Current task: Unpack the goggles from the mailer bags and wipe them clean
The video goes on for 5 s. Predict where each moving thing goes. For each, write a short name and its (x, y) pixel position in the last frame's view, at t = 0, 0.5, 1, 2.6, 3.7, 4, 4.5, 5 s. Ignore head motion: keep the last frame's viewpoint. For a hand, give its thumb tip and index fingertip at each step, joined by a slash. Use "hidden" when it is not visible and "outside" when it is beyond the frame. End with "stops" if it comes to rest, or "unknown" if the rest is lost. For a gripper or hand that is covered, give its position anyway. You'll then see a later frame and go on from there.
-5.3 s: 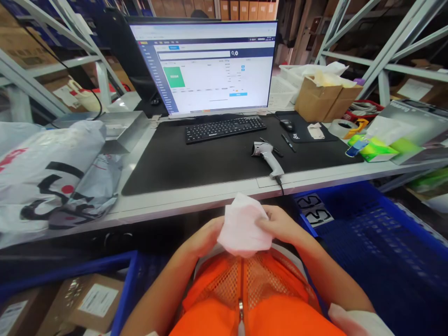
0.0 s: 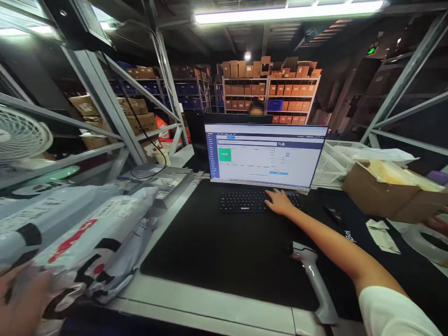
white mailer bag with red and black print: hidden hidden (186, 241) (229, 274) (214, 260) stops
gray barcode scanner: (313, 275) (313, 275) (313, 275) (335, 307) (315, 273) stops
right hand: (265, 201)/(265, 192) (282, 216)/(280, 209) (341, 307)/(336, 292) (320, 311)/(316, 302) (328, 212)/(330, 203) (329, 212)/(331, 203) (329, 211)/(331, 203) (327, 211)/(327, 204)

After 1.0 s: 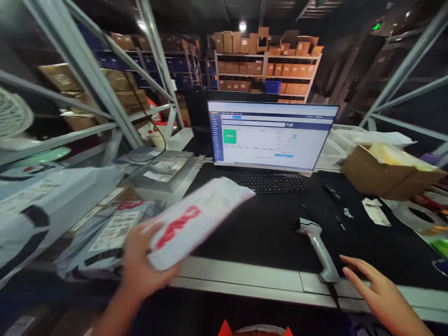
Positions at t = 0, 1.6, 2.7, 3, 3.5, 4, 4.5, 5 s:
white mailer bag with red and black print: (198, 220) (238, 249) (223, 238) stops
gray barcode scanner: (317, 245) (340, 268) (318, 244) stops
left hand: (179, 252)/(162, 226) (231, 257)/(227, 235) (198, 240)/(198, 243) (258, 195)/(258, 192) (290, 193)/(285, 183) (222, 199)/(220, 199) stops
right hand: (343, 268)/(337, 257) (328, 271)/(323, 265) (328, 192)/(329, 185) stops

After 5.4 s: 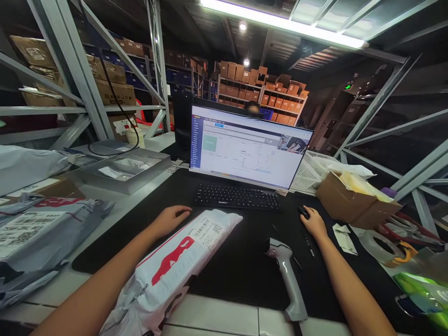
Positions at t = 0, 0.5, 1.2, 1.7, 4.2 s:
white mailer bag with red and black print: (178, 264) (178, 264) (178, 264) (178, 264) (155, 227)
left hand: (190, 212)/(192, 211) (191, 212)/(192, 211) (191, 212)/(192, 211) (191, 213)/(193, 211) (124, 265)/(94, 246)
right hand: (302, 214)/(303, 206) (302, 214)/(302, 208) (303, 213)/(303, 208) (303, 213)/(304, 207) (308, 211)/(314, 205)

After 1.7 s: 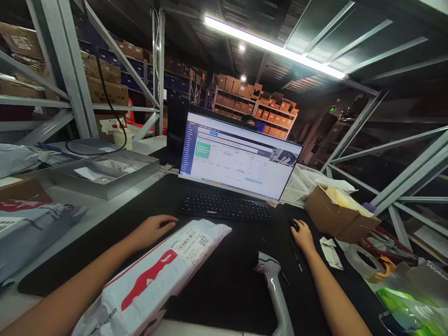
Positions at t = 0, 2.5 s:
white mailer bag with red and black print: (158, 275) (134, 239)
left hand: (176, 223)/(178, 221) (89, 285)/(54, 261)
right hand: (293, 226)/(293, 220) (297, 224)/(303, 218)

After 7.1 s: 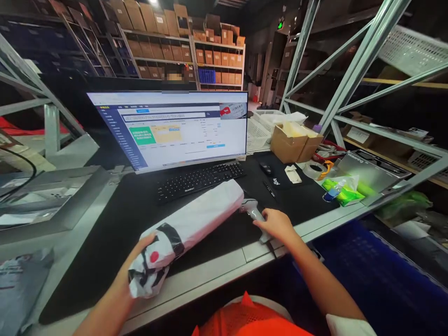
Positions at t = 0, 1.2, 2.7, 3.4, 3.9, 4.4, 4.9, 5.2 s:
white mailer bag with red and black print: (189, 231) (175, 251) (175, 246) (173, 248) (173, 248) (174, 250) stops
gray barcode scanner: (258, 218) (298, 197) stops
black utility knife: hidden (250, 196) (203, 239) (206, 233) (210, 227) (277, 188) (242, 215) (218, 227)
left hand: (156, 232)/(157, 242) (178, 235)/(184, 224) (181, 257)/(180, 230) (178, 260)/(191, 244) (177, 260)/(191, 244) (175, 260)/(188, 243) (199, 219)/(197, 225) (193, 215)/(193, 223)
right hand: (255, 219)/(260, 215) (255, 200)/(259, 200) (213, 248)/(209, 236) (217, 241)/(214, 229) (220, 232)/(218, 222) (278, 194)/(280, 188) (247, 222)/(245, 213) (228, 233)/(224, 224)

